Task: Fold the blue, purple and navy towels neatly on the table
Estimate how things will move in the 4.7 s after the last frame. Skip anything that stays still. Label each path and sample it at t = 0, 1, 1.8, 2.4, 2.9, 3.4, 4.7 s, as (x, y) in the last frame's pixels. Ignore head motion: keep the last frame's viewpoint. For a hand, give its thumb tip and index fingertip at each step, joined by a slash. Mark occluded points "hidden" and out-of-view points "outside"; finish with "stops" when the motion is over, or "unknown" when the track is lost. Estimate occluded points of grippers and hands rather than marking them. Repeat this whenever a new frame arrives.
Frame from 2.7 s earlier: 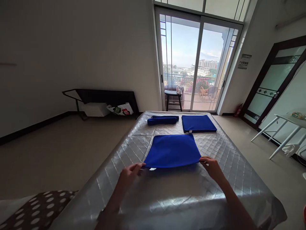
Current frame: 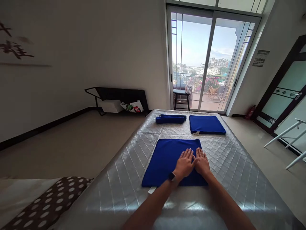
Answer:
left hand: (194, 158)/(192, 151) (165, 153)/(159, 146) (190, 152)/(189, 144) (164, 145)/(160, 139) unknown
right hand: (194, 157)/(196, 149) (193, 145)/(195, 139) stops

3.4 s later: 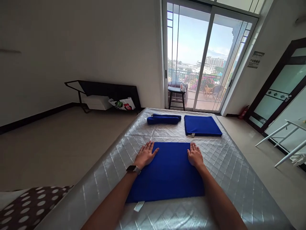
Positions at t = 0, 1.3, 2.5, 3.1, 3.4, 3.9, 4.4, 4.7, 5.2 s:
left hand: (157, 149)/(153, 142) (160, 150)/(154, 144) (173, 149)/(169, 143) (161, 150)/(156, 143) (161, 150)/(155, 143) (160, 149)/(155, 142) (187, 156)/(186, 149) (161, 155)/(157, 148) (155, 155)/(150, 148)
right hand: (188, 149)/(190, 143) (188, 149)/(191, 143) (185, 149)/(188, 142) (187, 148)/(190, 142) (188, 149)/(191, 142) (187, 152)/(191, 145) (187, 153)/(189, 146) (187, 152)/(190, 145) (189, 158)/(191, 150)

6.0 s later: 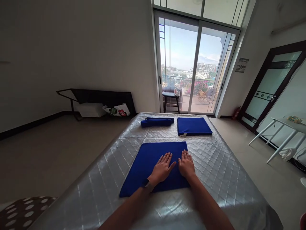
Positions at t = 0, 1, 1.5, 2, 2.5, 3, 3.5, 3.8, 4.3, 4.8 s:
left hand: (173, 162)/(172, 154) (147, 165)/(142, 156) (181, 169)/(179, 159) (140, 179)/(142, 169) (140, 178)/(142, 169) (181, 178)/(179, 166) (141, 184)/(136, 171) (143, 184)/(138, 170) (170, 170)/(167, 160) (163, 164)/(160, 155)

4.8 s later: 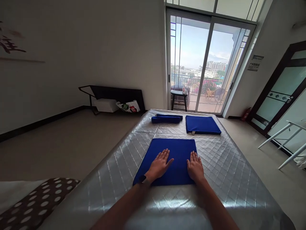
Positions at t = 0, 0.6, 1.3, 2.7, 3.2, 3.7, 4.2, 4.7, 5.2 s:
left hand: (171, 160)/(169, 151) (159, 158)/(154, 150) (162, 157)/(156, 150) (160, 150)/(154, 144) (167, 145)/(161, 140) (171, 146)/(169, 141) (163, 144)/(159, 139) (174, 142)/(169, 136) (169, 149)/(166, 143)
right hand: (188, 159)/(190, 152) (188, 151)/(191, 145) (187, 151)/(190, 145) (188, 145)/(190, 140) stops

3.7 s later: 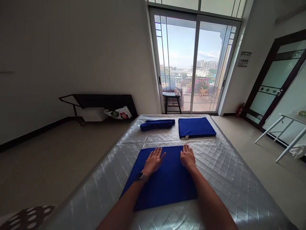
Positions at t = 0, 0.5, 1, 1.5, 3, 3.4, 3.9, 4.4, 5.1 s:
left hand: (163, 154)/(161, 148) (155, 153)/(150, 148) (166, 150)/(161, 143) (161, 158)/(158, 151) (176, 156)/(175, 150) (150, 152)/(146, 148) (150, 154)/(146, 148) (162, 151)/(156, 145) (148, 157)/(142, 152)

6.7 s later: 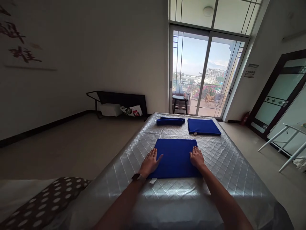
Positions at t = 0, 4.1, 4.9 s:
right hand: (190, 152)/(193, 146) (191, 159)/(194, 152) (193, 167)/(190, 169)

